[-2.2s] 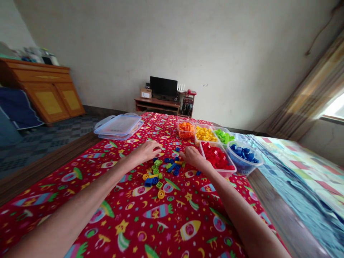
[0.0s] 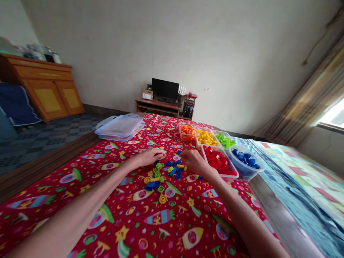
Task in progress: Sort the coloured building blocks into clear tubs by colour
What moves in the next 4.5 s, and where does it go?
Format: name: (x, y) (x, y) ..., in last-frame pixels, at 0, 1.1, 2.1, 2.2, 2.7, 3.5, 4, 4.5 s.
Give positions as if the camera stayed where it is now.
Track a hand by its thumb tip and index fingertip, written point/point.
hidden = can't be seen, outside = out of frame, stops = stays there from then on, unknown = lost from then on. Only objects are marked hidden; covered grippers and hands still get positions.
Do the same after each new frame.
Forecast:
handful of green blocks: (157, 170) (158, 173) (159, 170) (160, 170) (161, 167) (164, 166) (173, 153) (175, 159)
left hand: (164, 155)/(164, 159) (160, 168)/(163, 167) (155, 174)/(162, 172) (156, 176)/(163, 172) (160, 174)/(163, 170) (161, 170)/(165, 169) (175, 154)/(174, 154) (172, 142)/(176, 143)
right hand: (184, 160)/(181, 164) (184, 163)/(181, 166) (173, 170)/(172, 174) (173, 169)/(173, 173) (175, 165)/(170, 165) (174, 163)/(170, 163) (177, 149)/(175, 154) (179, 148)/(174, 154)

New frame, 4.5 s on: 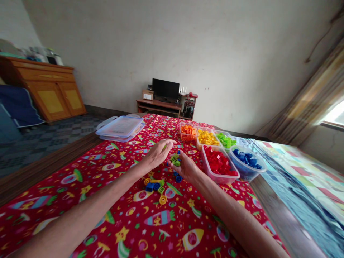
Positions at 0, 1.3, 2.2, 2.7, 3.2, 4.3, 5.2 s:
handful of green blocks: (175, 160) (224, 134) hidden hidden hidden hidden hidden
left hand: (172, 143)/(176, 143) (159, 146)/(162, 150) (162, 148)/(164, 154) unknown
right hand: (179, 149)/(174, 154) (218, 131)/(223, 131) (228, 124)/(229, 125) (198, 143)/(195, 143) (179, 164)/(175, 162) (183, 153)/(178, 152) (184, 149)/(188, 150)

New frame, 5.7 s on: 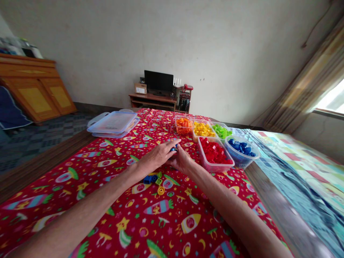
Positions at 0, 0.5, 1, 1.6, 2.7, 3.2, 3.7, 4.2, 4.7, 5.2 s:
handful of blue blocks: (174, 149) (178, 149) (246, 132) hidden hidden hidden hidden hidden hidden hidden
cluster of blue blocks: (177, 166) (177, 166) (177, 166) (177, 166) (180, 167) (157, 145) (153, 149) (165, 146) (174, 143) (251, 130)
left hand: (175, 151)/(181, 142) (167, 141)/(171, 139) (167, 146)/(171, 148) (168, 151)/(171, 152) (179, 172)/(180, 170) (163, 145)/(160, 148) (159, 143)/(158, 145) (163, 139)/(167, 142) (171, 143)/(169, 131) (168, 143)/(170, 136)
right hand: (176, 145)/(170, 146) (175, 140)/(176, 141) (238, 132)/(238, 132) (220, 123)/(216, 125) (189, 149)/(187, 152) (195, 172)/(189, 173) (176, 145)/(173, 145) (168, 140)/(168, 142) (170, 136)/(174, 138) (245, 130)/(243, 129)

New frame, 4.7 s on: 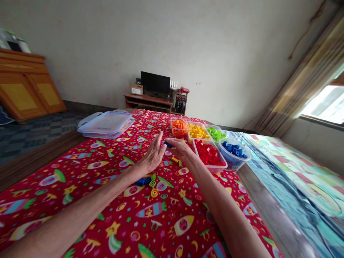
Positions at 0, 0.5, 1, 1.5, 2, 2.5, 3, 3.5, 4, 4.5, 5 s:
cluster of blue blocks: (169, 145) (243, 133) hidden hidden hidden hidden hidden hidden hidden hidden hidden
green square block: (153, 183) (153, 183) (153, 183) (165, 175) (176, 166) (176, 166) (174, 160) (172, 153) (169, 146) hidden hidden
blue round block: (147, 181) (147, 181) (147, 181) (160, 178) (170, 171) stops
left hand: (166, 145)/(164, 133) (163, 145)/(165, 138) (157, 156)/(159, 152) (165, 186)/(165, 161) (175, 150)/(176, 146) (167, 166)/(163, 165) (165, 155)/(161, 157) (169, 150)/(165, 150) (167, 141)/(162, 151) (161, 146)/(161, 153) (160, 147)/(160, 155)
right hand: (165, 138)/(169, 140) (237, 133)/(236, 132) (242, 120)/(237, 121) (230, 119)/(224, 120) (207, 125)/(202, 126) (178, 158)/(175, 157) (176, 160)/(173, 160) (171, 153)/(168, 155) (170, 150)/(168, 149) (215, 132)/(212, 129) unknown

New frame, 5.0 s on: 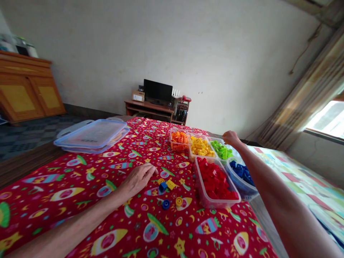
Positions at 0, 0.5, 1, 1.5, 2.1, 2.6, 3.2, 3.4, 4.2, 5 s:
yellow round block: (179, 201) (179, 201) (179, 201) (179, 201) (179, 201) (179, 201) (173, 201) (173, 203) (172, 201) (175, 193)
left hand: (155, 168)/(155, 176) (156, 169)/(156, 177) (162, 185)/(168, 180) (163, 184)/(164, 178) (163, 179)/(162, 170) (169, 175)/(165, 165) (168, 202)/(170, 190) (166, 200)/(169, 189) (164, 197)/(168, 189) (164, 196)/(168, 188)

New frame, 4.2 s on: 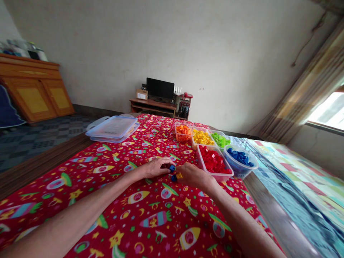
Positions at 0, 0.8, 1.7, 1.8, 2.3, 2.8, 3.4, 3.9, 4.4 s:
yellow round block: (180, 176) (182, 171) (193, 153) (199, 145) (199, 124) hidden hidden hidden hidden
left hand: (173, 172)/(175, 168) (173, 172)/(175, 168) (169, 171)/(175, 167) (169, 171)/(175, 167) (168, 172)/(175, 167) (169, 170)/(175, 159) (164, 155)/(166, 153) (164, 157)/(168, 158) (165, 158)/(169, 160)
right hand: (179, 179)/(177, 177) (184, 173)/(182, 176) (195, 156)/(192, 158) (200, 148)/(196, 148) (200, 123)/(199, 122) (196, 127)/(193, 128) (174, 171)/(169, 171) (172, 180)/(170, 182) unknown

